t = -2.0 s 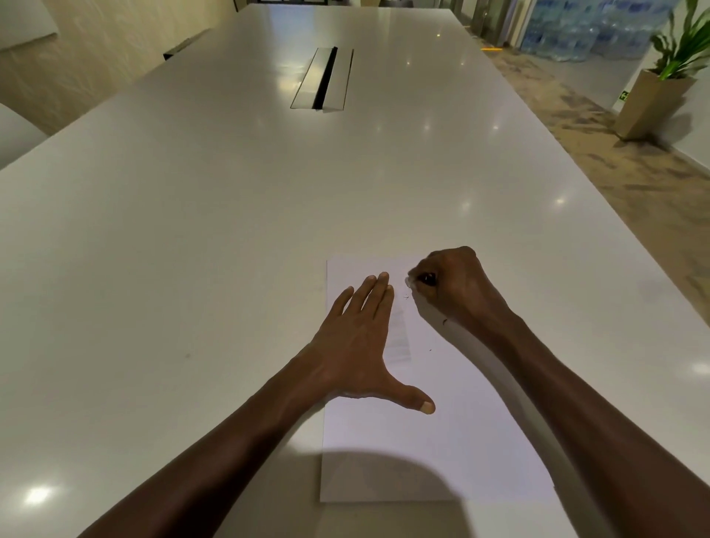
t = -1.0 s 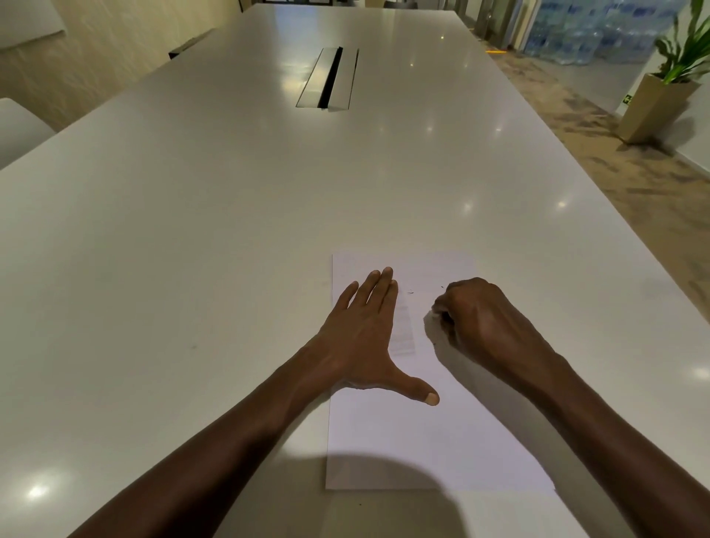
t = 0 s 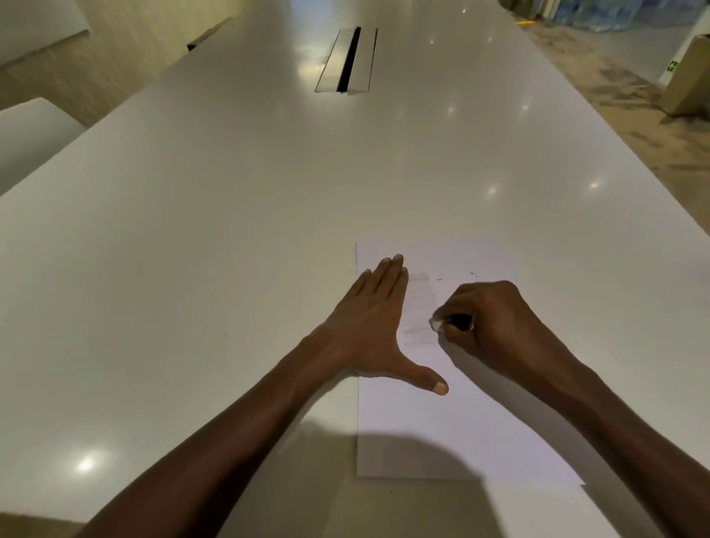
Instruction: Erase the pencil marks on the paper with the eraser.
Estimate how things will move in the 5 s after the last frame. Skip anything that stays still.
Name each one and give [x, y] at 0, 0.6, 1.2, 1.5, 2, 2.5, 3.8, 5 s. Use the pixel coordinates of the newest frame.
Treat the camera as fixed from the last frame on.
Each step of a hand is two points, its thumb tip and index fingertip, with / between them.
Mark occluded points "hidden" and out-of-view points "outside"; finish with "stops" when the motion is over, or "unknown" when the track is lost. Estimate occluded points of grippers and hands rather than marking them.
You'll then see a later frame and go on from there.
small white eraser: [437, 324] [441, 329] [441, 317] [428, 280] [421, 267] [421, 279] [413, 268] [418, 286]
right hand: [450, 329]/[439, 332] [455, 333]/[446, 340] [453, 323]/[446, 330] [434, 276]/[429, 279] [427, 263]/[429, 270] [428, 272]/[424, 282] [418, 262]/[415, 267] [429, 286]/[428, 297]

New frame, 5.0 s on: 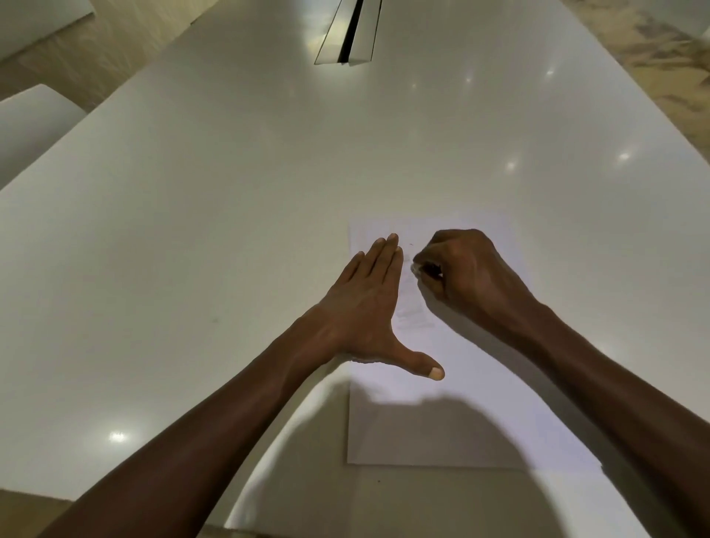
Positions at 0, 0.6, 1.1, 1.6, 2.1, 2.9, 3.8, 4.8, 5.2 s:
small white eraser: [416, 268] [422, 287] [444, 301] [464, 310] [462, 283] [463, 282] [468, 274] [423, 319] [411, 272]
left hand: [441, 371]/[398, 245] [439, 372]/[398, 245] [439, 372]/[396, 245] [440, 372]/[395, 244] [443, 307]/[420, 234] [446, 282]/[445, 292] [433, 314]/[393, 242] [426, 362]/[376, 246] [425, 363]/[379, 247]
right hand: [427, 268]/[426, 280] [437, 288]/[435, 299] [466, 302]/[463, 317] [465, 307]/[463, 313] [469, 282]/[461, 280] [467, 282]/[459, 273] [475, 271]/[463, 263] [439, 318]/[430, 325] [416, 270]/[410, 271]

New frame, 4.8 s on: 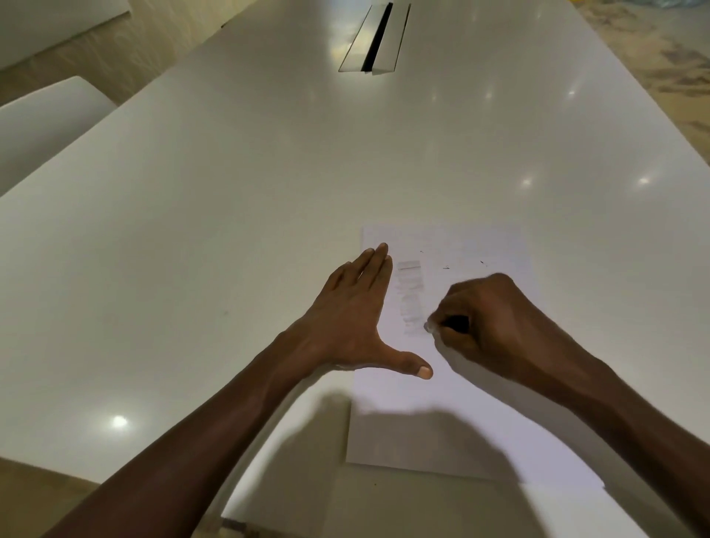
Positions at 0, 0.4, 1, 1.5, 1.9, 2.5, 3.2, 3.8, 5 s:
small white eraser: [429, 326] [420, 279] [417, 289] [416, 320] [416, 332] [405, 331] [410, 334] [424, 332] [456, 286]
left hand: [430, 369]/[388, 251] [429, 370]/[390, 252] [429, 373]/[389, 253] [429, 373]/[389, 254] [428, 372]/[388, 253] [428, 371]/[388, 252] [428, 373]/[388, 254] [427, 373]/[387, 254] [450, 316]/[430, 269]
right hand: [446, 327]/[436, 333] [426, 278]/[420, 278] [429, 288]/[424, 297] [430, 320]/[426, 330] [429, 334]/[434, 347] [424, 332]/[418, 343] [424, 337]/[413, 345] [436, 336]/[436, 348] [460, 284]/[458, 283]

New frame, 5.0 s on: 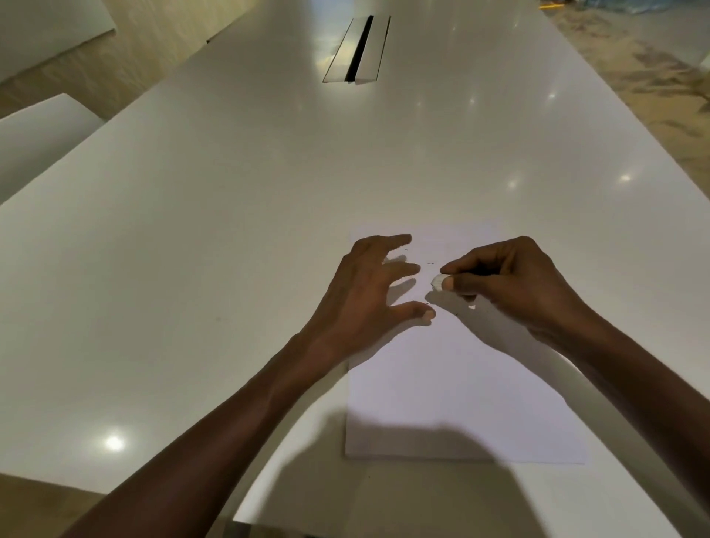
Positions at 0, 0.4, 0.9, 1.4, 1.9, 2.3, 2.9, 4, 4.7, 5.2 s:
small white eraser: [439, 282] [445, 278] [418, 275] [401, 251] [401, 263] [402, 280] [399, 282] [388, 258] [382, 271] [378, 260]
left hand: [436, 311]/[416, 267] [422, 280]/[425, 286] [408, 315]/[372, 244] [407, 331]/[372, 241] stops
right hand: [442, 279]/[441, 279] [450, 277]/[446, 271] [423, 269]/[418, 269] [410, 248]/[411, 257] [408, 258]/[404, 265] [412, 274]/[407, 282] [409, 276]/[408, 286] [393, 253]/[394, 260] [389, 263]/[392, 273] [384, 256]/[390, 267]

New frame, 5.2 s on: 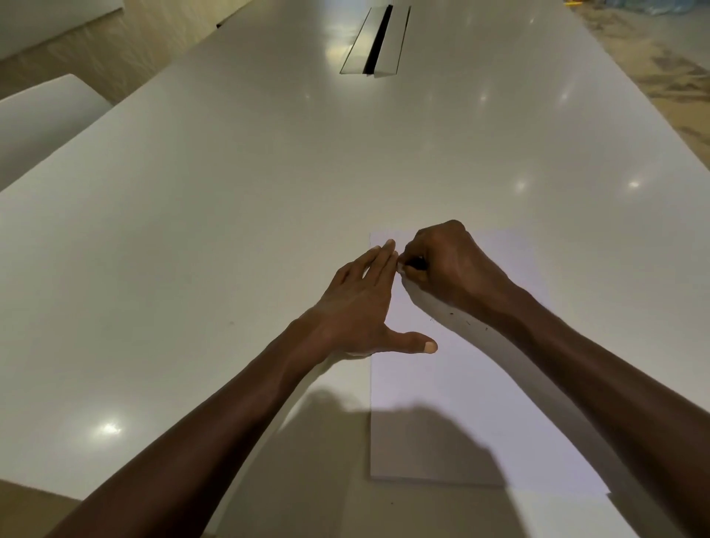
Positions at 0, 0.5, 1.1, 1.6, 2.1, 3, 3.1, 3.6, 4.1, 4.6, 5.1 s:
small white eraser: [401, 266] [423, 258] [440, 279] [438, 271] [409, 276] [414, 251] [414, 262] [405, 298] [427, 278] [432, 278] [438, 276]
right hand: [408, 262]/[413, 274] [433, 257]/[425, 264] [452, 271]/[452, 287] [447, 266]/[435, 265] [417, 271]/[409, 276] [424, 247]/[419, 256] [424, 259]/[420, 269] [414, 294]/[409, 304] [438, 274]/[436, 286] [441, 273]/[435, 282] [449, 272]/[441, 280]

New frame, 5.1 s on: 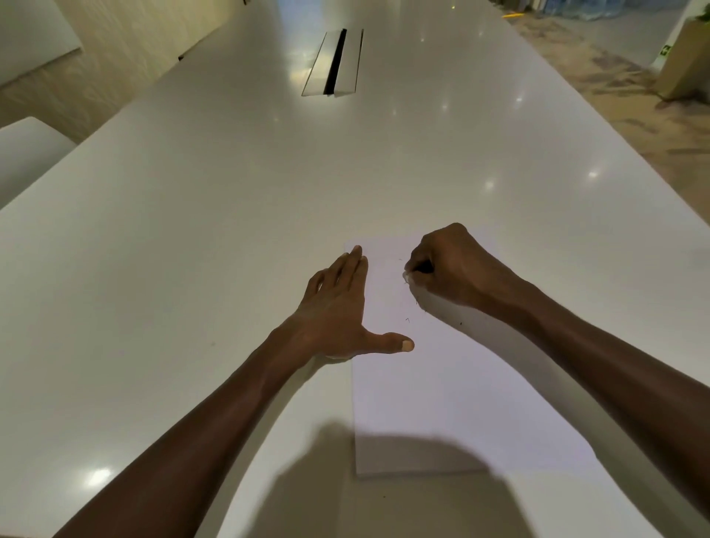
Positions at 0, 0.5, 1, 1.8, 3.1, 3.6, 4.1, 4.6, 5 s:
small white eraser: [408, 277] [428, 294] [475, 270] [478, 265] [431, 250] [407, 253] [451, 240] [458, 252] [448, 266]
left hand: [409, 343]/[361, 253] [407, 344]/[361, 253] [411, 343]/[364, 252] [451, 366]/[386, 254] [448, 364]/[383, 254] [448, 366]/[382, 255] [446, 364]/[384, 255] [439, 315]/[380, 253] [439, 271]/[437, 262]
right hand: [418, 272]/[412, 281] [446, 292]/[457, 303] [480, 269]/[475, 265] [485, 264]/[484, 267] [442, 249]/[436, 252] [414, 248]/[410, 252] [467, 245]/[480, 250] [464, 252]/[458, 248] [454, 266]/[446, 262]

